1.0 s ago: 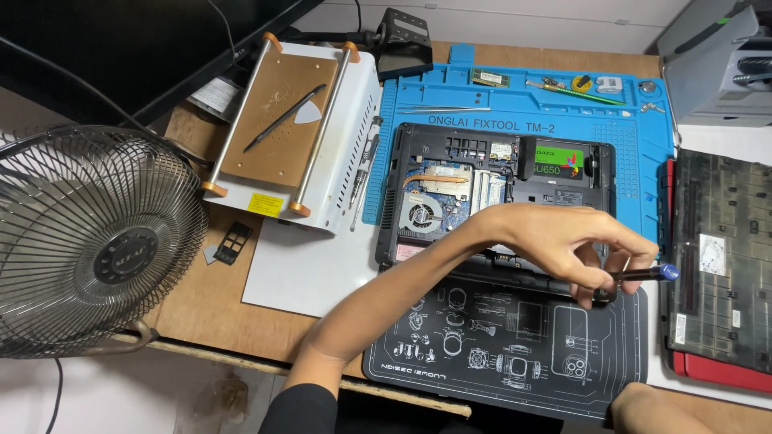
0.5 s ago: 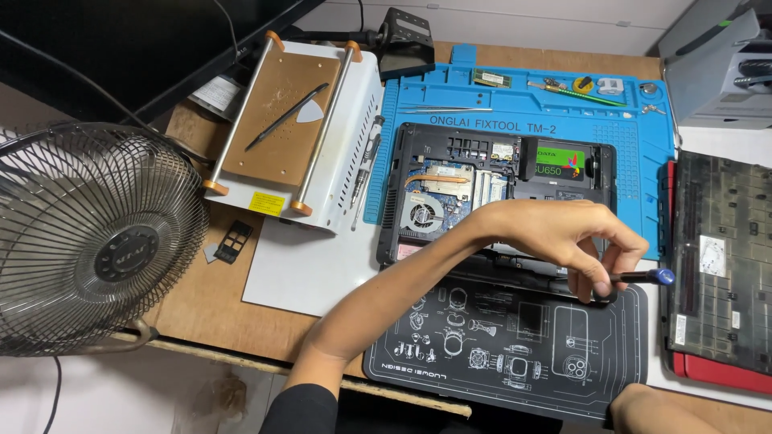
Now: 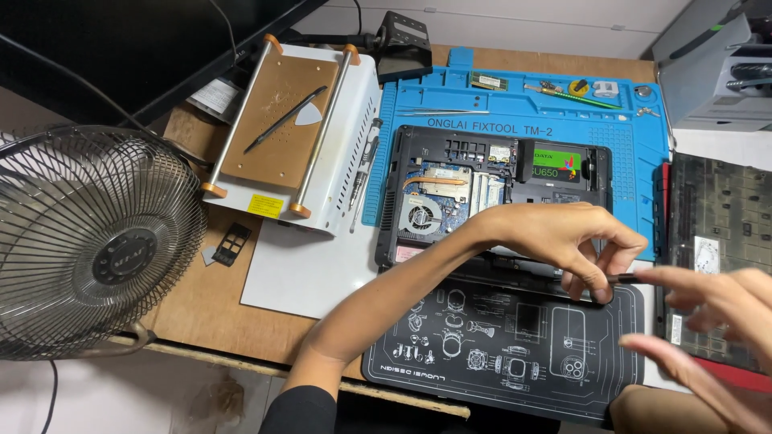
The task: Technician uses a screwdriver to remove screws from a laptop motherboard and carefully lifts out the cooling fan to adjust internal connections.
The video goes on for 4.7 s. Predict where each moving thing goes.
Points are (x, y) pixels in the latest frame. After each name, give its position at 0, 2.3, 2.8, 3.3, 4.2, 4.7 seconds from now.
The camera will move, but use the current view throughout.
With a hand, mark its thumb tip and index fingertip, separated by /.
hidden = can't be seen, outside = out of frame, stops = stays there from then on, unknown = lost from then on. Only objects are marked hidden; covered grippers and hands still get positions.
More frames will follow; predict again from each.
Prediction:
black precision screwdriver with blue cap: (624, 278) (675, 237) (682, 240) (690, 243) (671, 254) (664, 247)
left hand: (611, 302)/(602, 272) (568, 252)/(575, 244) (539, 187)/(536, 186) (470, 101)/(465, 104) (446, 118)/(468, 104) (450, 111)/(464, 116)

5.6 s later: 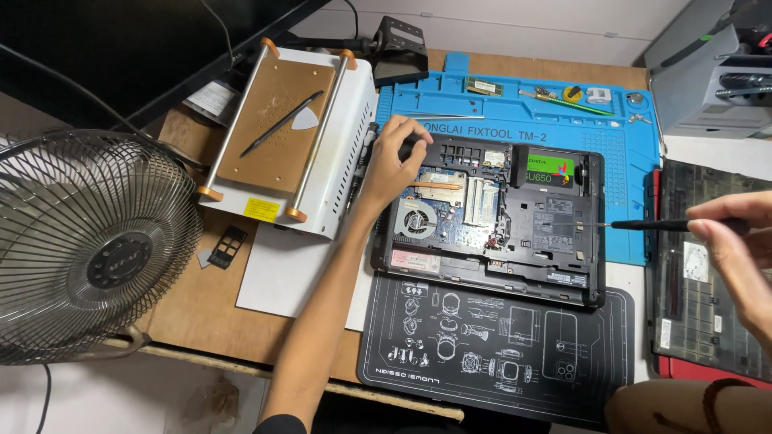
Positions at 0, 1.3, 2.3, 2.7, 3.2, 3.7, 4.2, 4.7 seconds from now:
black precision screwdriver with blue cap: (639, 225) (629, 226) (665, 172) (629, 149) (600, 174) (571, 174) (571, 153) (565, 149)
left hand: (421, 142)/(429, 145) (394, 166)/(401, 172) (391, 177)/(394, 182) (396, 177)/(395, 186) (392, 167)/(394, 174) (385, 174)/(388, 180) stops
right hand: (692, 219)/(689, 215) (682, 222)/(684, 207) (725, 143)/(734, 146) (681, 125)/(690, 123) (644, 152)/(652, 142) (595, 156)/(608, 147) (593, 140)/(606, 134) (585, 134)/(597, 130)

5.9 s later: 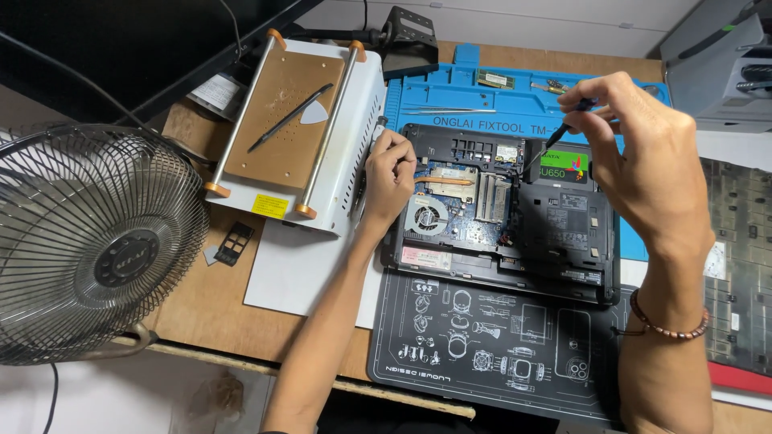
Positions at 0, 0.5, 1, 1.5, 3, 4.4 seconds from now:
black precision screwdriver with blue cap: (556, 136) (539, 141) (536, 138) (530, 136) (572, 135) (576, 133)
left hand: (399, 165)/(404, 175) (399, 166)/(404, 176) (400, 166)/(405, 176) (400, 165)/(405, 176) (401, 166)/(407, 176) (579, 149)/(562, 141)
right hand: (574, 109)/(574, 108) (546, 121)/(540, 114) (547, 114)/(535, 110) (539, 111)/(523, 107) (586, 110)/(605, 102) (581, 117)/(595, 105)

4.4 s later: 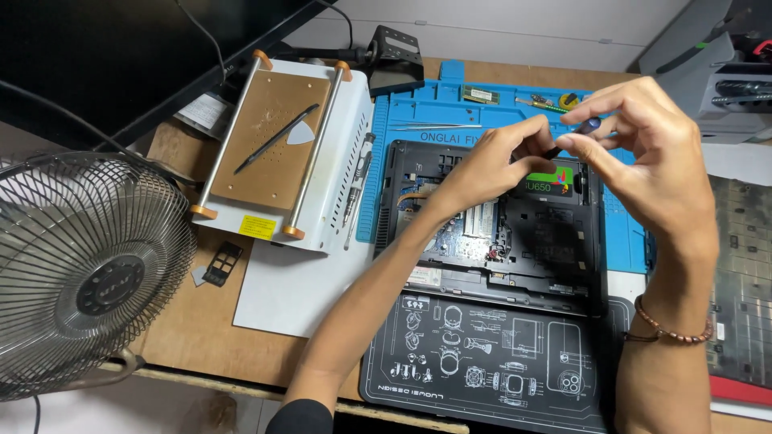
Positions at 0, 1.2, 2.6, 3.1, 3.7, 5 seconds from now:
left hand: (559, 166)/(543, 158) (567, 173)/(533, 161) (562, 175)/(550, 167) (565, 168)/(548, 160) (554, 160)/(550, 161) (558, 165)/(527, 161)
right hand: (560, 137)/(573, 125) (562, 150)/(565, 137) (560, 150)/(566, 132) (563, 149)/(566, 131) (563, 145)/(565, 127) (556, 149)/(558, 135)

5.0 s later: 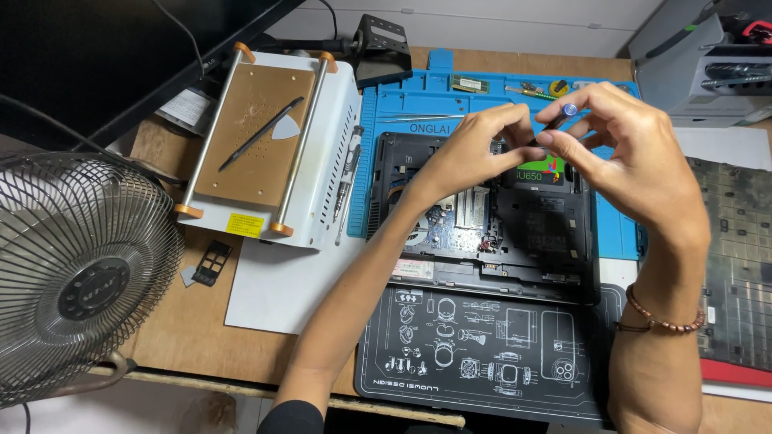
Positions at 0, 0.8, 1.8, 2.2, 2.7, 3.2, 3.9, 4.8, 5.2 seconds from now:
black precision screwdriver with blue cap: (537, 136) (555, 127) (576, 109) (582, 109) (586, 108) (579, 111) (576, 115) (552, 112) (555, 108)
left hand: (548, 154)/(516, 151) (516, 174)/(511, 155) (501, 155)/(500, 156) (497, 151)/(496, 154) (453, 126)/(460, 127) (446, 120)/(454, 122) (473, 129)/(458, 98) stops
right hand: (545, 137)/(547, 123) (574, 113)/(580, 95) (601, 88)/(621, 77) (605, 85)/(629, 75) (610, 83)/(634, 76) (604, 89)/(619, 78) (596, 93)/(607, 82) (566, 95)/(576, 85) (571, 87)/(577, 82)

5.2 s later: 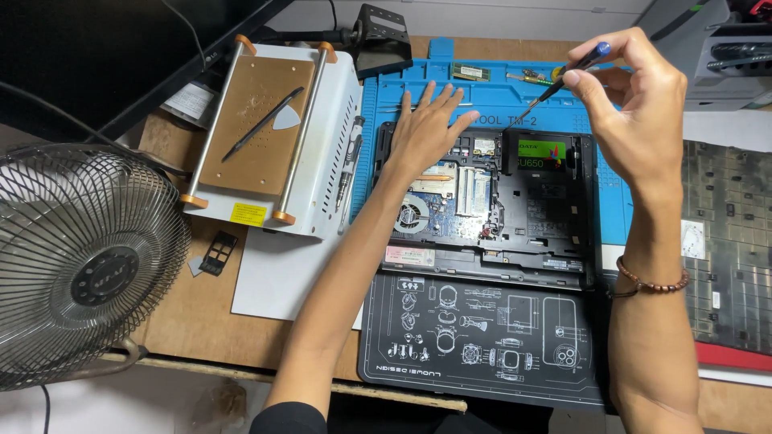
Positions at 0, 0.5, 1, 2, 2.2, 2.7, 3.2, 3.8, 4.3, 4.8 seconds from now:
black precision screwdriver with blue cap: (552, 90) (548, 93) (541, 96) (539, 95) (539, 95) (537, 95) (534, 99) (544, 97) (573, 88) (571, 91)
left hand: (476, 116)/(461, 89) (476, 116)/(461, 90) (475, 115)/(460, 90) (474, 117)/(463, 89) (473, 115)/(464, 89) (456, 107)/(456, 94) (451, 107)/(454, 97) (382, 88)/(385, 77) (385, 89)/(383, 79) (387, 95)/(383, 77)
right hand: (568, 68)/(574, 63) (564, 70)/(571, 63) (553, 77)/(561, 68) (549, 71)/(567, 67) (549, 73)/(567, 69) (550, 75)/(558, 67) (540, 78)/(560, 74) (557, 76)/(570, 70) (587, 64)/(604, 55) (587, 64)/(604, 53)

